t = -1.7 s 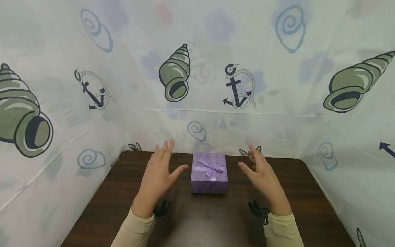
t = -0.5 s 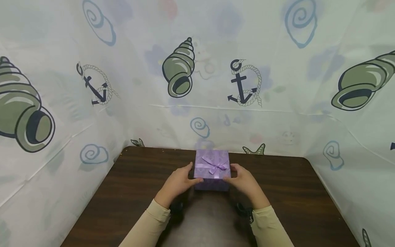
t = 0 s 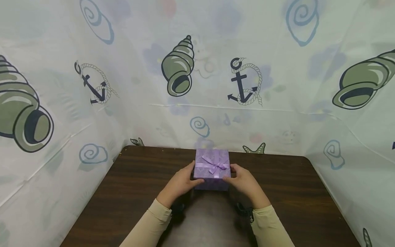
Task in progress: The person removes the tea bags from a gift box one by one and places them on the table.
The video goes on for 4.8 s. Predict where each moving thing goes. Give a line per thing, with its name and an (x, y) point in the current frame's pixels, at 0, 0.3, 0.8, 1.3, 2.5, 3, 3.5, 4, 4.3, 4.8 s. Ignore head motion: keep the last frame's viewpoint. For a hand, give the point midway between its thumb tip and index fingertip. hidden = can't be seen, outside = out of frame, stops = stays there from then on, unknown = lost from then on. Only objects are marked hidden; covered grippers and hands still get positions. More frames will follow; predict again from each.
purple gift box lid with bow: (212, 165) (212, 165) (211, 163) (211, 160) (198, 147) (183, 151) (171, 155) (165, 162) (164, 165) (161, 170)
left hand: (195, 169) (195, 169) (194, 169) (194, 166) (178, 158) (163, 160) (150, 166) (145, 171) (144, 173) (142, 176)
right hand: (220, 172) (219, 173) (219, 172) (219, 168) (209, 160) (196, 164) (185, 166) (177, 173) (174, 177) (171, 183)

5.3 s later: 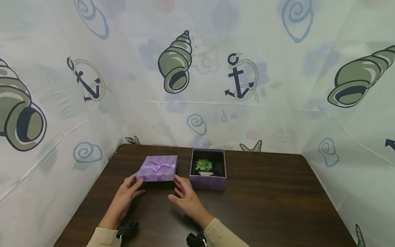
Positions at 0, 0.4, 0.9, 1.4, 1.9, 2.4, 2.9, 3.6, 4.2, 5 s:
left hand: (138, 174) (138, 176) (141, 176) (141, 177) (140, 177) (135, 171) (157, 168) (191, 155) (198, 160) (197, 160)
right hand: (167, 184) (167, 186) (171, 184) (170, 185) (169, 184) (173, 182) (193, 165) (205, 159) (203, 156) (199, 157)

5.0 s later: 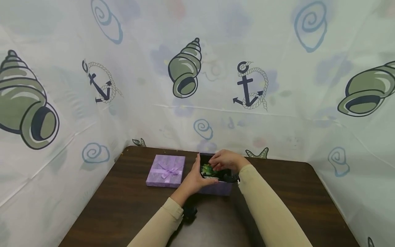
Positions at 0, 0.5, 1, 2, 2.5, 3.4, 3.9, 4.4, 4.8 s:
green tea bag packet: (208, 169) (208, 169) (206, 172) (207, 172) (210, 170) (215, 162) (224, 151) (253, 150) (257, 161)
right hand: (204, 162) (203, 167) (202, 171) (204, 170) (202, 163) (210, 159) (225, 153) (251, 153) (257, 163)

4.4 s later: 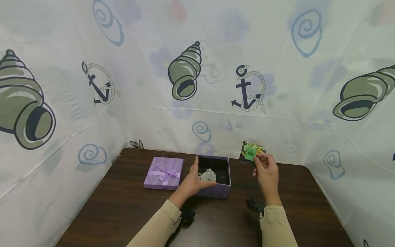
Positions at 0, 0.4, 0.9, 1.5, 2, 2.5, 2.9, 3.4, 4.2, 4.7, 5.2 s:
green tea bag packet: (252, 152) (256, 163) (249, 175) (249, 176) (246, 177) (246, 173) stops
right hand: (249, 156) (255, 166) (246, 176) (246, 179) (244, 180) (244, 178) (245, 176) (248, 171) (229, 166) (211, 168) (202, 168)

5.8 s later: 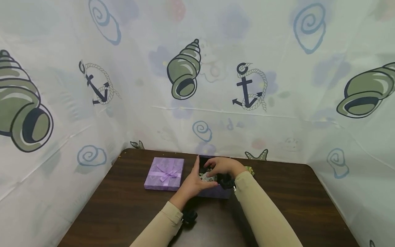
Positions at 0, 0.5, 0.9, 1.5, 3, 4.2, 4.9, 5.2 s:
white tea bag packet: (207, 176) (208, 176) (208, 176) (208, 171) (226, 150) (272, 156) (273, 173) (272, 176)
right hand: (200, 171) (202, 172) (204, 175) (204, 167) (227, 143) (270, 156) (271, 174) (269, 178)

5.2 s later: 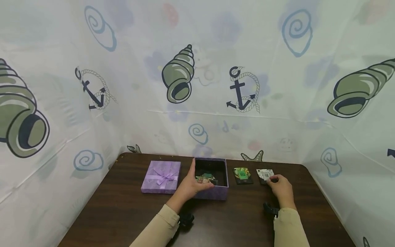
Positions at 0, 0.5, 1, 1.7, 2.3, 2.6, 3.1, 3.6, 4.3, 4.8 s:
right hand: (264, 179) (263, 180) (263, 179) (263, 180) (265, 173) (263, 169) (245, 164) (218, 163) (198, 167) (195, 169)

